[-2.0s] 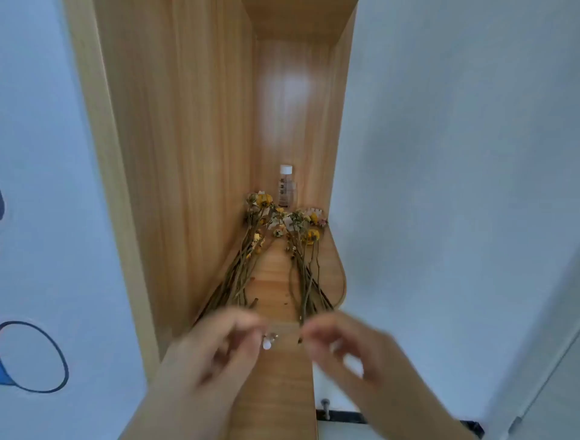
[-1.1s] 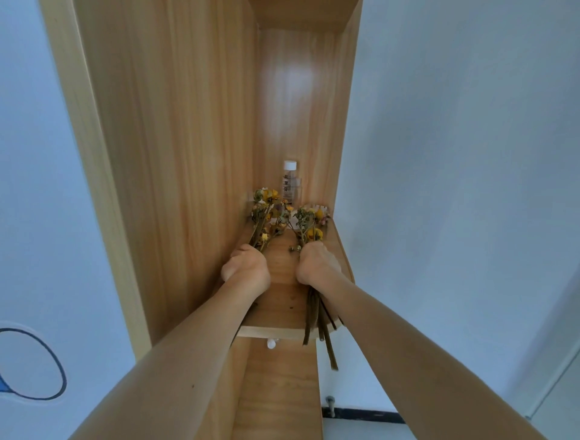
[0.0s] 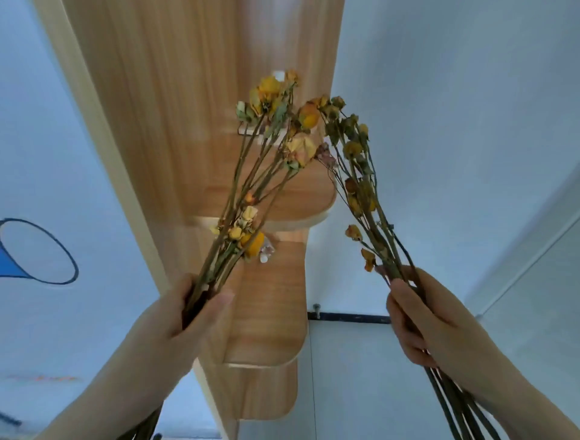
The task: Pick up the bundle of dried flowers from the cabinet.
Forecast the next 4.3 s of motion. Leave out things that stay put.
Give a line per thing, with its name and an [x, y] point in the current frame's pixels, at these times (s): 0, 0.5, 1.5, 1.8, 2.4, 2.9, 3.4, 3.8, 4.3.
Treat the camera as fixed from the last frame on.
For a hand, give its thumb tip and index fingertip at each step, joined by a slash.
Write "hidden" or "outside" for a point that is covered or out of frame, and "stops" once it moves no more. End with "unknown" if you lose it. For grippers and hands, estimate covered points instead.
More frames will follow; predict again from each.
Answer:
bunch of dried flowers with large orange blooms: [231, 261] [208, 423] outside outside outside hidden hidden hidden hidden
bunch of dried flowers with small buds: [379, 231] [377, 430] outside outside hidden hidden hidden hidden hidden
right hand: [395, 286]/[376, 286] outside outside outside unknown

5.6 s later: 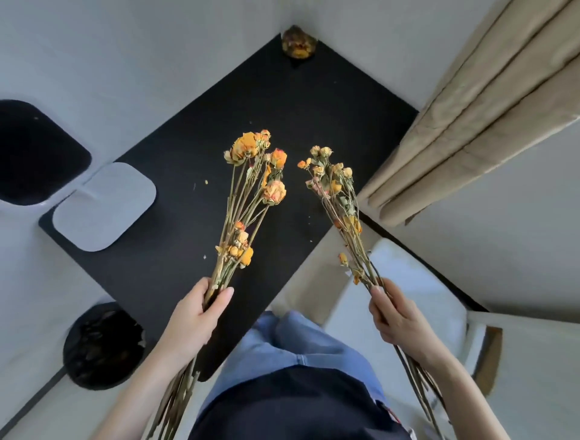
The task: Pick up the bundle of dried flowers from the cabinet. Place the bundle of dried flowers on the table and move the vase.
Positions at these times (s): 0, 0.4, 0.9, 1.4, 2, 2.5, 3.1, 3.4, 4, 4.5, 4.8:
bunch of dried flowers with large orange blooms: [232, 245] [228, 194] [267, 118] [294, 89] [297, 102] [313, 117] stops
bunch of dried flowers with small buds: [356, 249] [337, 182] [326, 103] [307, 93] [302, 101] stops
clear glass vase with petals: [298, 32] [298, 32] [298, 32] [298, 32] [298, 32] [298, 32] [302, 10] [301, 3] [283, 47] [267, 156] [269, 161]
left hand: [231, 289]/[224, 303] [235, 241]/[232, 251] [285, 156]/[285, 164] [307, 114]/[312, 119] [307, 111]/[297, 130] [303, 54]/[284, 47] [320, 22]/outside [320, 17]/outside [315, 65]/[247, 37] [294, 161]/[239, 152] [293, 166]/[243, 157]
right hand: [372, 285]/[373, 305] [357, 211]/[360, 226] [351, 112]/[345, 117] [320, 97]/[315, 101] [307, 110]/[307, 112] [321, 73]/[322, 87] outside outside [281, 21]/outside [265, 146]/[256, 119] [266, 153]/[262, 128]

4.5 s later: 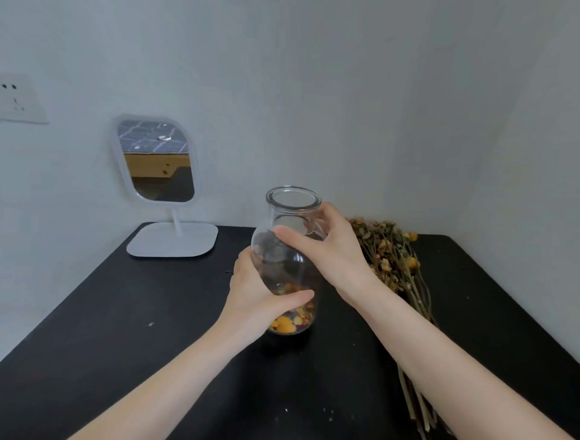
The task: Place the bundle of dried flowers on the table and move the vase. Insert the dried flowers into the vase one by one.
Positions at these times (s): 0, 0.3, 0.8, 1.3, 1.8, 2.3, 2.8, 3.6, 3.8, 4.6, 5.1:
clear glass vase with petals: [288, 265] [289, 275] [288, 274] [298, 276] stops
branched dried stem with small roses and leaves: hidden hidden hidden hidden hidden [384, 295] [380, 273] [393, 235] [373, 167] [244, 15] [277, 173]
dried orange rose on long wavy stem: hidden hidden hidden hidden hidden [427, 297] [449, 279] [456, 239] [453, 178] [423, 93] [406, 90]
left hand: [314, 296]/[270, 245] [313, 306]/[272, 257] [310, 306]/[271, 255] [283, 327]/[253, 296] [383, 295]/[385, 300] [386, 287]/[380, 299] [383, 267]/[379, 280] [391, 235]/[400, 251] [368, 171]/[384, 190] [265, 91]/[282, 105] [282, 183]/[286, 180]
right hand: [275, 230]/[294, 210] [275, 243]/[296, 225] [274, 245]/[295, 223] [301, 242]/[317, 215] [431, 276]/[428, 273] [423, 297]/[426, 305] [443, 272]/[440, 278] [454, 224]/[449, 227] [453, 170]/[442, 174] [418, 94]/[410, 103] [398, 97]/[389, 103]

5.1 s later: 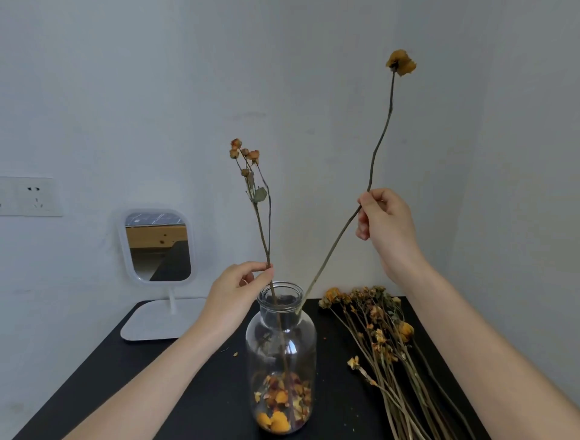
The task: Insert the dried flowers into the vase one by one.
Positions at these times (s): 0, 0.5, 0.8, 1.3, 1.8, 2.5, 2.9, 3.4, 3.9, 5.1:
dried orange rose on long wavy stem: [369, 191] [369, 188] [332, 237] [328, 246] [322, 254] [325, 268] stops
dried stem with tiny greenish buds: hidden hidden hidden hidden hidden hidden hidden hidden [459, 387] [483, 353]
dried stem with one small reddish rosebud: hidden hidden hidden hidden hidden hidden hidden hidden [391, 389] [405, 340]
left hand: [273, 268]/[277, 264] [302, 329]/[287, 291] [312, 327]/[293, 293] [317, 325]/[297, 295] [318, 324]/[299, 292] [303, 332]/[271, 299] [403, 421]/[398, 433] [412, 385]/[389, 409] [387, 372]/[382, 390] [401, 320]/[411, 335]
right hand: [364, 195]/[356, 200] [361, 197]/[354, 203] [326, 241]/[324, 246] [323, 240]/[314, 252] [318, 244]/[312, 254] [333, 255]/[329, 255] [401, 305]/[397, 312] [425, 362]/[427, 369] [413, 372]/[419, 379] [441, 326]/[440, 327]

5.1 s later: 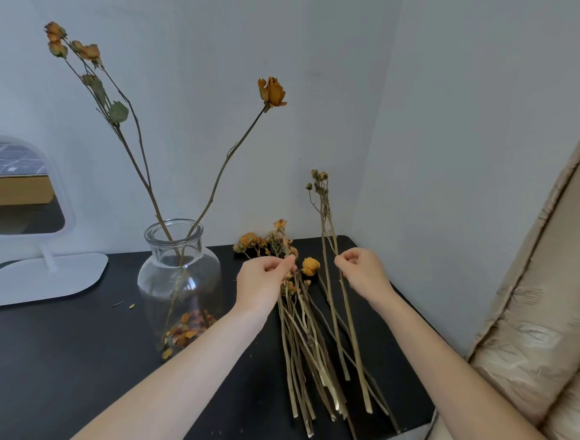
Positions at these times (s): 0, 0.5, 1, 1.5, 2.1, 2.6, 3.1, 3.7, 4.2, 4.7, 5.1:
dried stem with tiny greenish buds: [340, 268] [341, 275] [333, 302] [332, 285] stops
dried stem with one small reddish rosebud: [295, 270] [307, 261] [294, 278] [283, 285] [294, 263] [281, 276] [280, 274] [278, 269] [279, 275] [280, 278] [283, 248]
dried yellow rose on short stem: hidden hidden hidden hidden hidden hidden [317, 349] [327, 297] [327, 292] [328, 290] [329, 245]
left hand: [293, 253]/[300, 265] [312, 240]/[314, 250] [292, 261]/[297, 271] [283, 269]/[288, 279] [288, 244]/[295, 255] [279, 256]/[284, 265] [276, 256]/[281, 264] [275, 253]/[282, 262] [276, 257]/[280, 263] [277, 261]/[282, 269] [280, 234]/[291, 239]
right hand: [333, 256]/[334, 257] [333, 266]/[335, 269] [329, 298]/[331, 303] [306, 309]/[313, 321] [320, 300]/[324, 311] [300, 315]/[307, 323] [307, 345]/[318, 355] [327, 301]/[333, 312] [324, 296]/[328, 308] [324, 290]/[325, 301] [330, 245]/[320, 254]

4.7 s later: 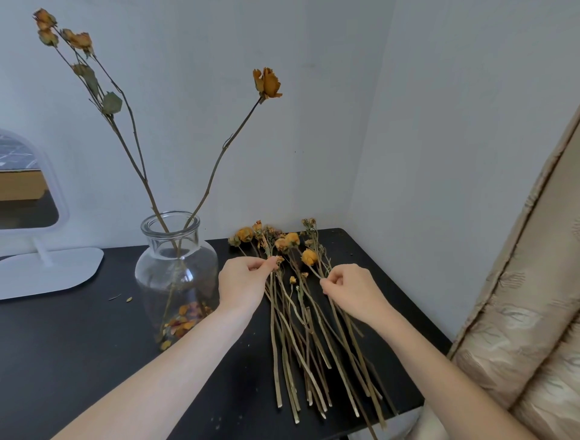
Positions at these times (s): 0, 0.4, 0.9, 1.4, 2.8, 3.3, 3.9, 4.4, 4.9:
dried stem with one small reddish rosebud: [276, 269] [279, 239] [89, 140] [119, 156] [173, 235] stops
dried yellow rose on short stem: [323, 279] [324, 236] [281, 169] [252, 141] [200, 199] [195, 222] [189, 233] stops
left hand: [273, 252]/[278, 260] [276, 224]/[286, 230] [47, 81]/[79, 108] [96, 119]/[111, 132] [202, 249]/[186, 220] [199, 248]/[186, 220] [175, 309]/[131, 288] [275, 298]/[264, 295] [272, 290]/[266, 303]
right hand: [319, 280]/[320, 291] [325, 235]/[315, 244] [276, 181]/[264, 190] [243, 163]/[232, 176] [199, 177]/[193, 188] [186, 212]/[184, 216] [227, 220]/[228, 210] [322, 281]/[322, 279] [305, 296]/[312, 299]

